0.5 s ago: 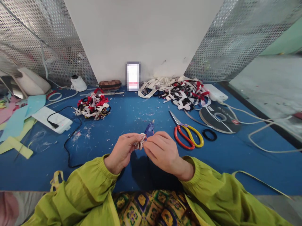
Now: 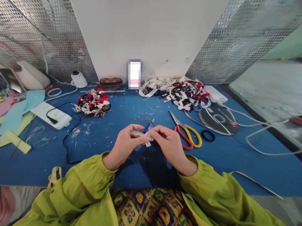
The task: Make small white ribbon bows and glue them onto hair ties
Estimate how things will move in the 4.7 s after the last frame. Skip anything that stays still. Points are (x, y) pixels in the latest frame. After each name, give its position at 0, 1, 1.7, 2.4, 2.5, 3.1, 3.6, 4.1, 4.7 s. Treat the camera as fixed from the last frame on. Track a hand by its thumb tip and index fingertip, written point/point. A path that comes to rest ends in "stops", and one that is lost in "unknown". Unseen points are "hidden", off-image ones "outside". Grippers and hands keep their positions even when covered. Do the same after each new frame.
small white ribbon bow: (146, 138) (146, 141) (146, 135) (144, 137) (145, 137) (147, 133) (146, 136) (150, 130) (147, 134)
left hand: (151, 137)/(145, 131) (151, 138)/(145, 144) (147, 132)/(146, 137) (149, 131)/(143, 141) (149, 133)/(143, 141) (150, 130)/(145, 135) (150, 135)/(144, 139) (152, 129)/(145, 132) (154, 134)/(147, 138)
right hand: (148, 131)/(149, 137) (148, 130)/(147, 137) (147, 132)/(149, 137) (146, 134)/(151, 141) (146, 135)/(151, 141) (147, 131)/(149, 135) (145, 134)/(149, 140) (149, 122)/(152, 130) (147, 127)/(149, 132)

